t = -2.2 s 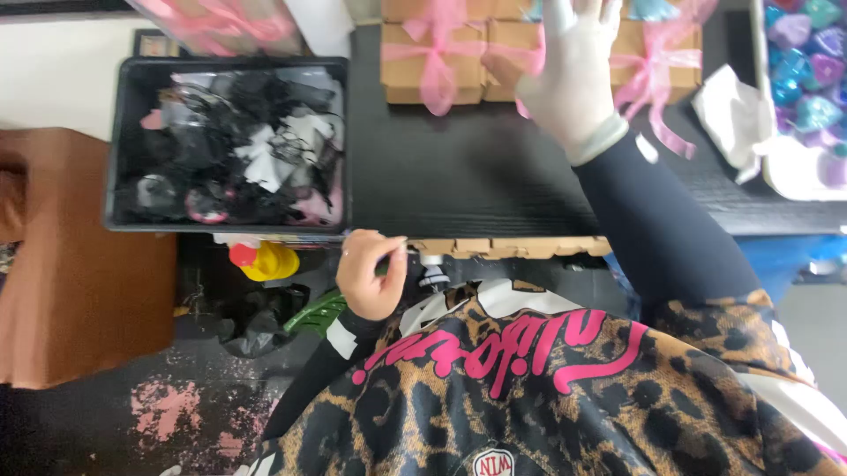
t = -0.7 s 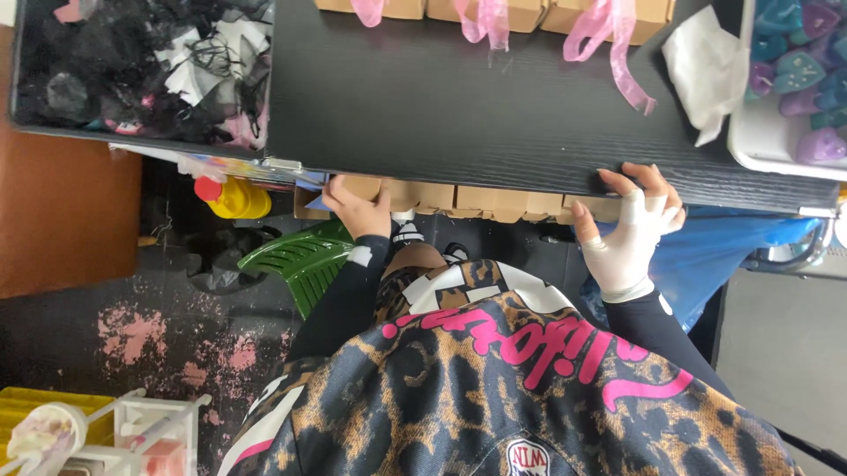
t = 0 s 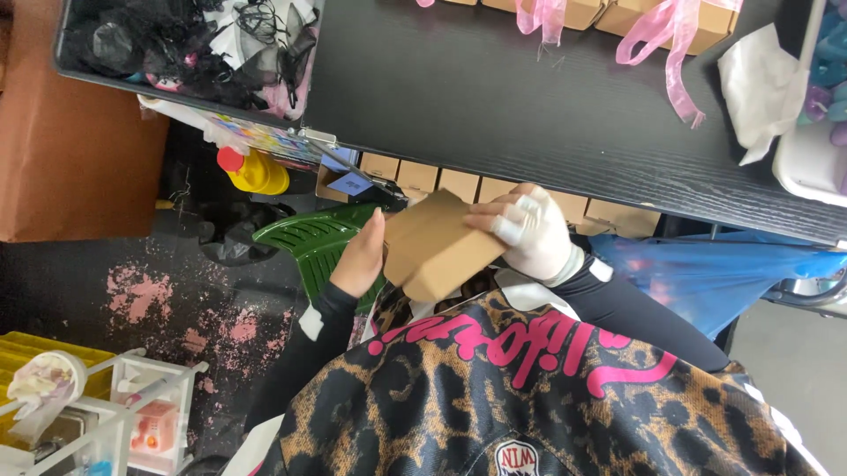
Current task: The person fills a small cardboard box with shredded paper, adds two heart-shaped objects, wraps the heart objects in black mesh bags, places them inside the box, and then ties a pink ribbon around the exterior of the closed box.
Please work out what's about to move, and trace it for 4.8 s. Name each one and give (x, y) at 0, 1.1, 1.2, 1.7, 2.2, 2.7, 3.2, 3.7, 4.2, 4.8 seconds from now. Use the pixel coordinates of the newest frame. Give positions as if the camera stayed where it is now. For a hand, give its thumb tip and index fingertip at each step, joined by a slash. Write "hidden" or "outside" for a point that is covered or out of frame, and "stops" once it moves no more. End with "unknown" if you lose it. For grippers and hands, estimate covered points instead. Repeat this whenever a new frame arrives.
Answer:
small cardboard box with flap lid: (441, 246) (546, 127) (568, 124) (602, 118) (597, 98) (602, 83) (681, 76) stops
left hand: (381, 238)/(381, 209) (510, 180)/(495, 111) (536, 173)/(517, 103) (563, 164)/(544, 100) (542, 143)/(521, 83) (548, 143)/(541, 83) (598, 240)/(618, 246) (598, 281)/(609, 282) (556, 199)/(554, 191) (551, 192)/(550, 184)
right hand: (484, 234)/(467, 218) (712, 193)/(685, 190) (740, 191)/(709, 191) outside outside outside (688, 257)/(708, 263) (625, 231)/(601, 222) (577, 248)/(576, 231) (617, 252)/(618, 244)

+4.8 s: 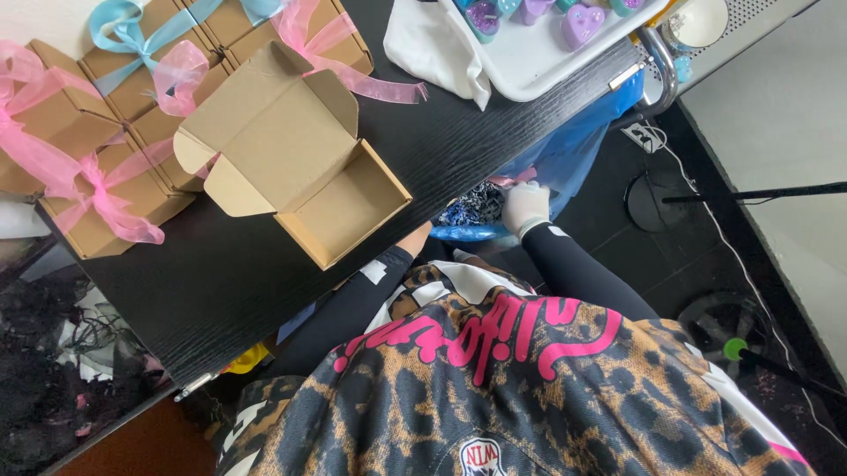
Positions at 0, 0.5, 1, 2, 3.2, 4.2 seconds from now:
bunch of shredded paper: (487, 202) (502, 187) (458, 212) (481, 191) (467, 212) (479, 202)
left hand: (417, 208)/(413, 201) (421, 206)/(418, 199) (445, 233)/(437, 210) (442, 228)/(423, 199) (436, 224)/(431, 207) (439, 225)/(434, 212)
right hand: (513, 203)/(511, 195) (520, 171)/(522, 154) (469, 187)/(469, 169) (500, 177)/(498, 158) (474, 207)/(466, 203) (501, 214)/(499, 189)

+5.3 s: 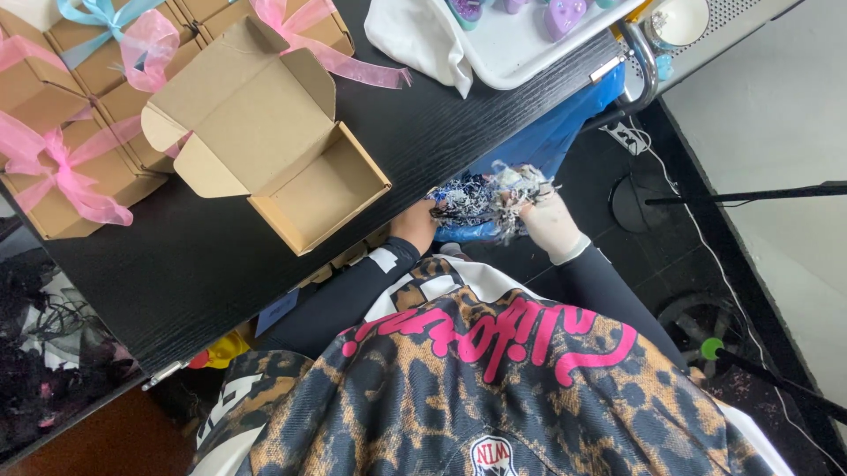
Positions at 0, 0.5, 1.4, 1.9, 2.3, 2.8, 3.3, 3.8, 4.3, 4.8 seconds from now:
bunch of shredded paper: (516, 193) (665, 177) (427, 222) (347, 269) (320, 268) (310, 265) (334, 259) (355, 266) (358, 203) (320, 268)
left hand: (435, 219)/(434, 204) (450, 221)/(437, 181) (377, 223)/(411, 209) (332, 262)/(323, 202) (231, 269)/(300, 241) (251, 263)/(281, 184) (303, 236)/(340, 183) (304, 220)/(340, 180) (328, 192)/(374, 167) (231, 255)/(271, 179)
right hand: (509, 200)/(505, 180) (673, 170)/(644, 177) (430, 217)/(390, 206) (362, 295)/(325, 255) (376, 328)/(325, 291) (350, 266)/(311, 256) (334, 272)/(292, 258) (330, 269)/(276, 250) (336, 321)/(290, 292) (359, 302)/(320, 260)

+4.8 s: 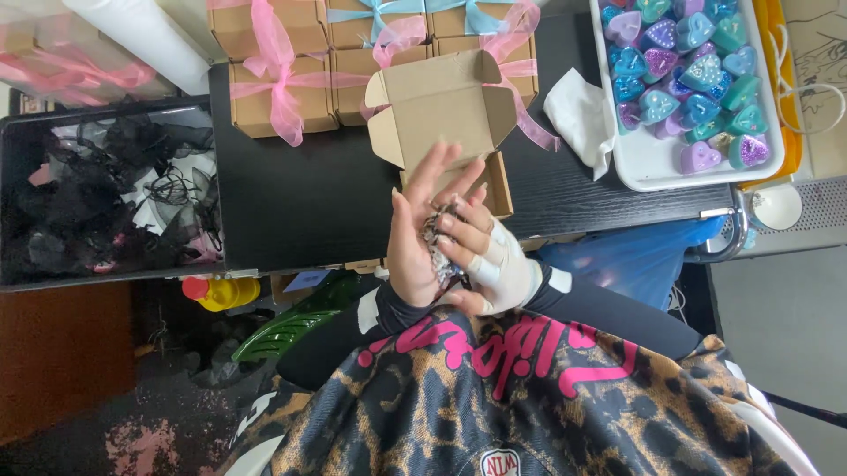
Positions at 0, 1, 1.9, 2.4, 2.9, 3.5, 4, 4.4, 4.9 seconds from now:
small cardboard box with flap lid: (441, 132) (441, 132) (441, 132) (441, 132) (441, 132) (441, 132) (441, 132) (441, 132) (465, 160)
bunch of shredded paper: (443, 242) (481, 211) (459, 209) (467, 217) (464, 214) (454, 211) (459, 207) (461, 204) (457, 214)
left hand: (387, 195)/(442, 150) (497, 237)/(512, 161) (459, 271)/(439, 237) (453, 273)/(453, 226) (449, 274)/(436, 230) (439, 261)/(432, 228) (468, 250)/(448, 216) (454, 241)/(452, 216) (448, 249)/(452, 204)
right hand: (453, 288)/(443, 236) (488, 236)/(498, 223) (483, 281)/(472, 208) (510, 291)/(494, 219) (493, 280)/(501, 231) (488, 265)/(492, 226) (476, 248)/(484, 208) (485, 248)/(477, 231) (465, 225)/(470, 218)

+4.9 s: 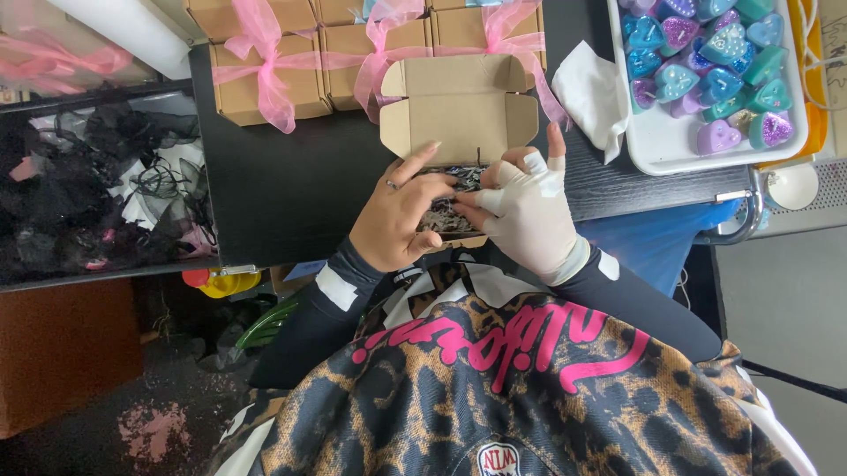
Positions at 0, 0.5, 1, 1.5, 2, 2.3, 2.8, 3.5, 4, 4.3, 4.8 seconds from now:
small cardboard box with flap lid: (459, 145) (433, 77) stops
bunch of shredded paper: (454, 201) (477, 195) (447, 136) (440, 138) stops
white wiping cloth: (592, 97) (592, 97) (577, 124) (698, 206) (687, 187) (634, 222) (532, 217) (497, 205) (491, 247) (524, 176) (524, 226)
lilac heart: (719, 138) (719, 138) (719, 138) (719, 138) (718, 126) (630, 166) (483, 202) (491, 227) (458, 189) (489, 216) (517, 235)
left hand: (442, 240)/(447, 192) (472, 248)/(466, 213) (453, 191)/(459, 167) (502, 228)/(508, 211) (497, 225)/(505, 214) (492, 220)/(502, 202) (473, 214)/(482, 181) (480, 222)/(465, 163) (448, 202)/(454, 167) (486, 231)/(491, 191) (514, 254)/(523, 207)
right hand: (463, 212)/(467, 205) (549, 166)/(548, 153) (585, 160)/(572, 122) (707, 147)/(745, 164) (692, 130)/(736, 143) (602, 171)/(646, 160) (510, 236)/(527, 173) (506, 226)/(508, 175) (502, 240)/(495, 213) (537, 193)/(529, 156) (546, 233)/(493, 207)

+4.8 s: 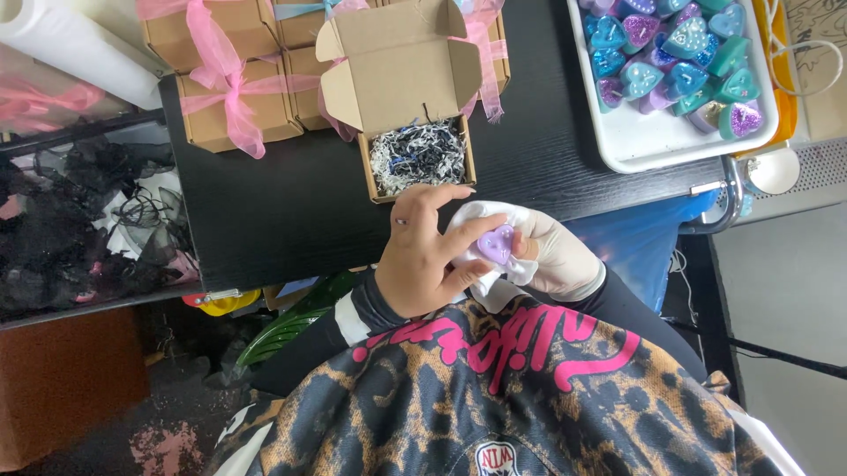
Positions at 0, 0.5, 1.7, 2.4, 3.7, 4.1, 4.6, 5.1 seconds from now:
white wiping cloth: (494, 238) (504, 288) (661, 187) (484, 247) (469, 228) (486, 240) (481, 256) (490, 284)
lilac heart: (495, 245) (483, 254) (340, 210) stops
purple glitter and green heart: (741, 120) (741, 120) (679, 135) (447, 247) (448, 232) (437, 221) (476, 250) (473, 260)
left hand: (492, 264)/(498, 218) (500, 280)/(492, 230) (364, 231)/(320, 195) (434, 257)/(447, 242) (460, 246)/(449, 197) (450, 244)/(433, 195) (486, 264)/(480, 219) (480, 308)/(492, 234)
right hand: (523, 241)/(473, 218) (498, 253)/(490, 272) (651, 150)/(697, 115) (445, 272)/(431, 225) (468, 242)/(466, 229) (494, 243)/(486, 228) (505, 247)/(464, 213) (498, 261)/(472, 259)

